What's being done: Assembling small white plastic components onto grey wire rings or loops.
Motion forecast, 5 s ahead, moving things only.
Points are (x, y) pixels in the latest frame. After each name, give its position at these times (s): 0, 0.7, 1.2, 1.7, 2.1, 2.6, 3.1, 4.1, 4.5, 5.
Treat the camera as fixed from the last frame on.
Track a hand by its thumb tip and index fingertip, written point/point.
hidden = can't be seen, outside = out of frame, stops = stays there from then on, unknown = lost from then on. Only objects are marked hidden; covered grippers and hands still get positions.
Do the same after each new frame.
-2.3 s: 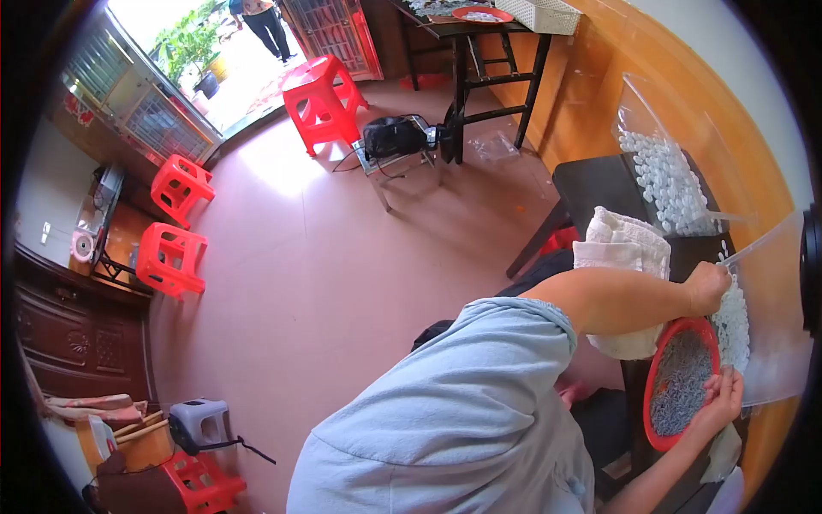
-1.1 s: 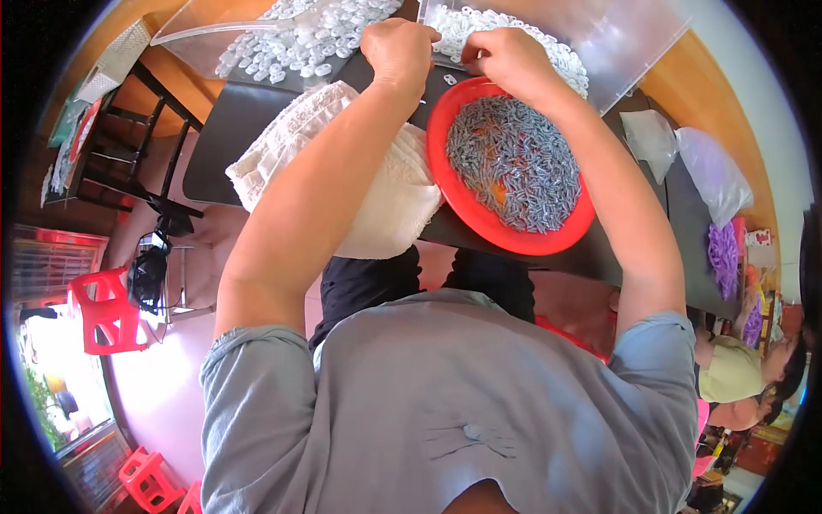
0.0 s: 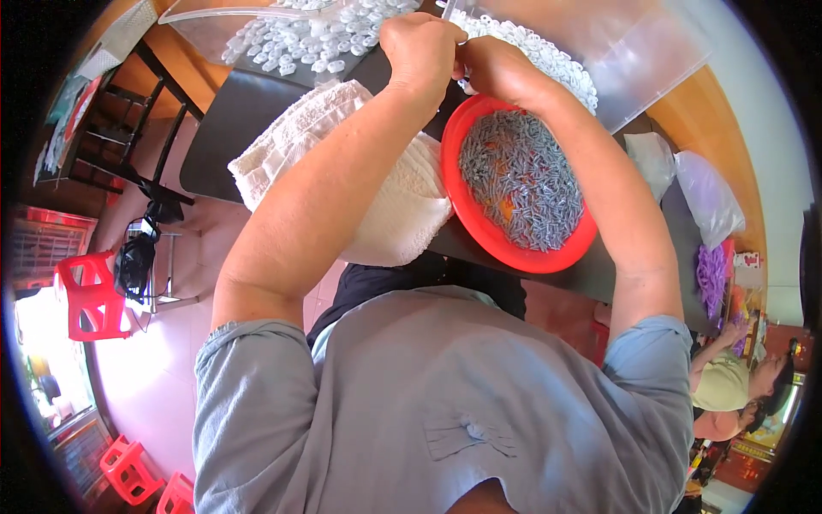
small white plastic ring piece: (464, 84) (464, 84) (464, 84) (463, 81) (518, 80) hidden hidden (544, 109) (549, 112) (553, 124)
left hand: (463, 34)/(461, 34) (458, 29)/(457, 30) (459, 30)/(458, 30) (458, 27)/(457, 29) (521, 61)/(520, 73) (527, 91)/(525, 95) (529, 104)/(524, 104) (536, 104)/(534, 110) (538, 107)/(537, 113) (544, 114)/(545, 119)
right hand: (469, 74)/(466, 73) (482, 75)/(461, 71) (485, 76)/(465, 74) (477, 85)/(474, 79) (519, 82)/(524, 80) (548, 127)/(549, 120) (545, 158)/(542, 154) (572, 132)/(563, 118) (565, 133)/(560, 115) (559, 130)/(558, 112)

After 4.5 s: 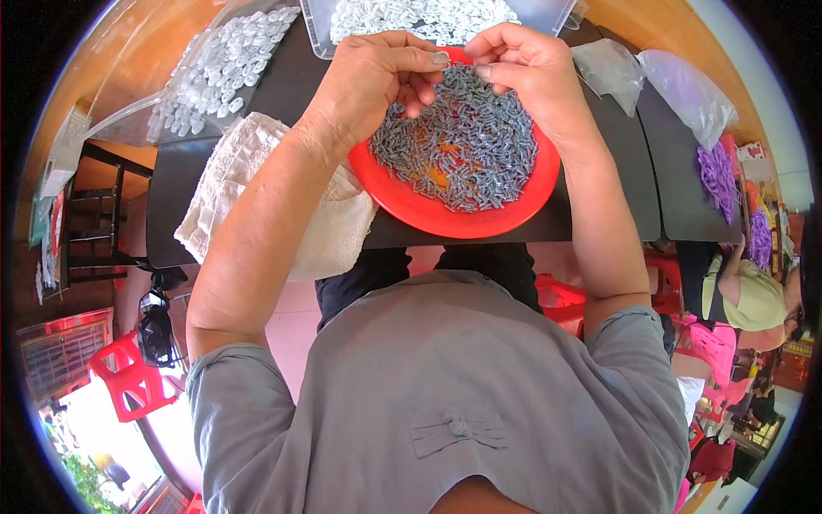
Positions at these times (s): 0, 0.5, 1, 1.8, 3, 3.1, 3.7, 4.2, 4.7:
small white plastic ring piece: (446, 57) (454, 67) hidden hidden (437, 45) (436, 45) (428, 47) (436, 51) (432, 59)
small grey metal spring: (477, 68) (463, 72) hidden hidden (444, 44) (444, 43) (434, 48) (445, 51) (438, 59)
left hand: (435, 56)/(440, 62) (442, 61)/(451, 65) (420, 52)/(429, 66) (378, 40)/(388, 48) (432, 46)/(432, 57) (432, 46)/(432, 57) (425, 50)/(428, 59) (437, 54)/(436, 62) (432, 61)/(432, 70)
right hand: (480, 70)/(467, 54) (469, 70)/(458, 52) (460, 74)/(440, 56) (387, 58)/(391, 48) (453, 40)/(446, 47) (453, 41)/(446, 47) (446, 47)/(441, 47) (465, 50)/(454, 41) (460, 57)/(450, 50)

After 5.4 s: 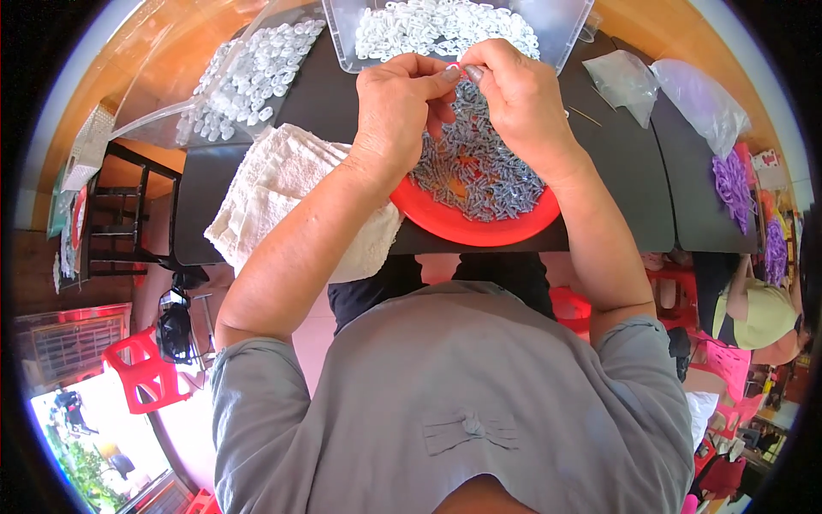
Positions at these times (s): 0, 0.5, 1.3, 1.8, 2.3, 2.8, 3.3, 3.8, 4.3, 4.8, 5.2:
small white plastic ring piece: (453, 68) (452, 78) (444, 85) hidden hidden hidden (466, 95) (461, 86) stops
left hand: (454, 70)/(454, 80) (452, 80)/(452, 92) (430, 85)/(433, 98) (395, 74)/(401, 86) (391, 66)/(396, 79) (420, 68)/(421, 80) (458, 92)/(460, 100) (457, 86)/(457, 93) stops
right hand: (483, 66)/(473, 58) (474, 76)/(465, 71) (457, 12)/(455, 9) outside outside (486, 27)/(480, 20) (464, 17)/(451, 14) (426, 22)/(423, 16) (426, 10)/(428, 9) outside outside

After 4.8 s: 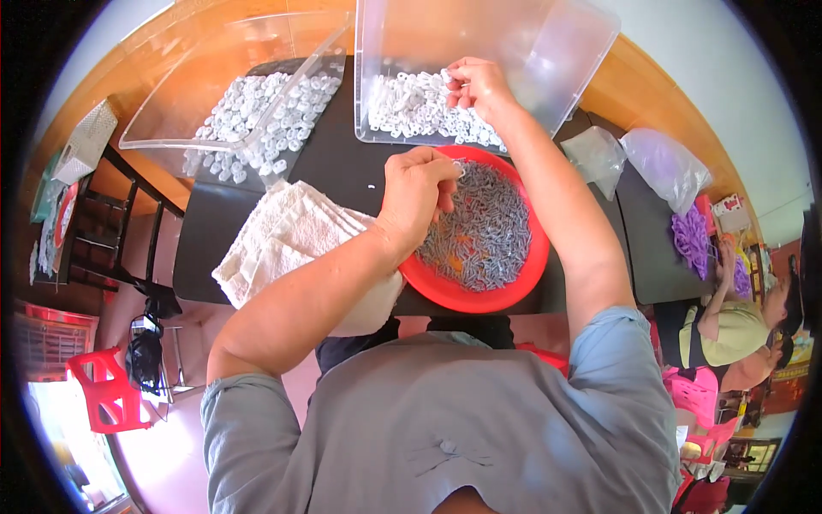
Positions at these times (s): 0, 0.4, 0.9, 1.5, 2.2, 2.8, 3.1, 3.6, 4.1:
small white plastic ring piece: (460, 168) (461, 165) (465, 166) (464, 164) (463, 154) (462, 152) (463, 153) (466, 150) (476, 158)
left hand: (456, 167)/(455, 176) (456, 165)/(455, 173) (460, 165)/(459, 174) (458, 162)/(457, 173) (460, 154)/(459, 163) (458, 153)/(458, 162) (460, 156)/(460, 164) (461, 150)/(457, 158) (479, 167)/(473, 150)
right hand: (451, 70)/(447, 73) (444, 74)/(443, 73) (400, 100)/(392, 91) (404, 96)/(400, 89) (491, 145)/(478, 137) (487, 144)/(475, 135) (480, 149)/(469, 139) (481, 143)/(466, 148) (490, 149)/(478, 166)

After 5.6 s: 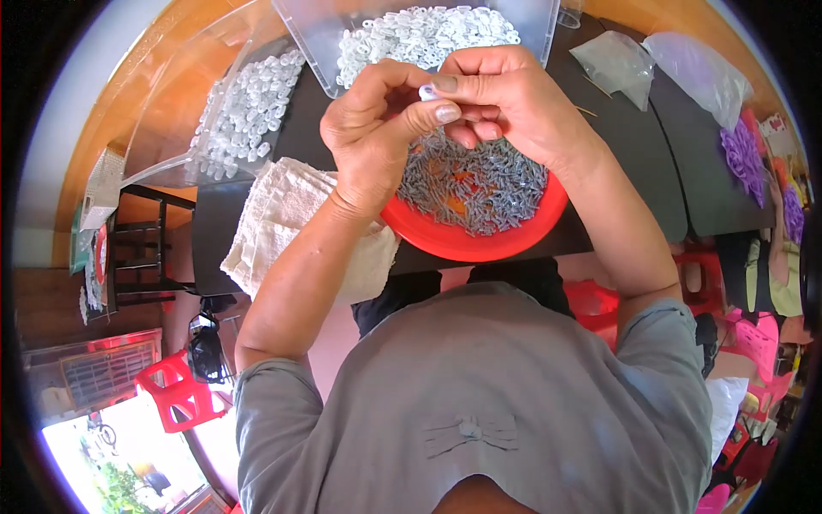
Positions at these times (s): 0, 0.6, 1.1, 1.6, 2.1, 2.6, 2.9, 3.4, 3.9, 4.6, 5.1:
small white plastic ring piece: hidden hidden hidden hidden (432, 67) (443, 61) (449, 58) (458, 54) hidden hidden (440, 68)
small grey metal spring: hidden hidden hidden (447, 117) (449, 75) hidden hidden hidden hidden hidden (449, 54)
left hand: (451, 106)/(429, 87) (172, 38)/(147, 41) (371, 72)/(358, 63) (365, 75)/(362, 70) (418, 66)/(420, 60) (421, 76)/(426, 69) (465, 69)/(463, 64) (449, 58)/(452, 47) (470, 69)/(466, 62) (443, 89)/(447, 79) (431, 71)/(435, 67)
right hand: (439, 80)/(442, 106) (462, 127)/(467, 118) (464, 143)/(459, 135) (457, 111)/(458, 111) (453, 77)/(451, 82) (444, 65)/(447, 74) (477, 57)/(472, 60) (467, 46)/(470, 56) (482, 52)/(482, 60) (458, 57)/(451, 52) (453, 53)/(446, 51)

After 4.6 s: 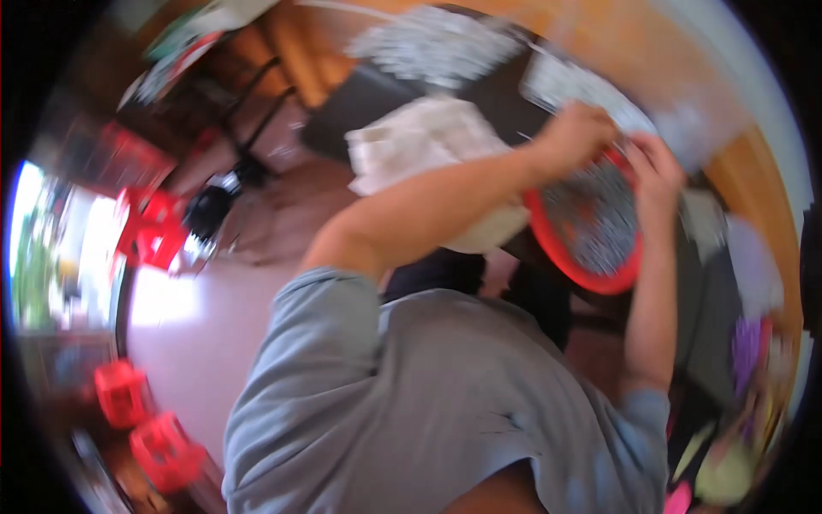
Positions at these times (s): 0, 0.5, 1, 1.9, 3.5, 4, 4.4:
small grey metal spring: hidden (633, 143) (625, 141) (623, 143) (618, 145) stops
left hand: (603, 157)/(609, 153) (620, 145)/(621, 143) (619, 141)/(617, 142) (614, 136)/(615, 141) (608, 138)/(607, 140) (609, 143)/(604, 145) (613, 147)/(607, 152)

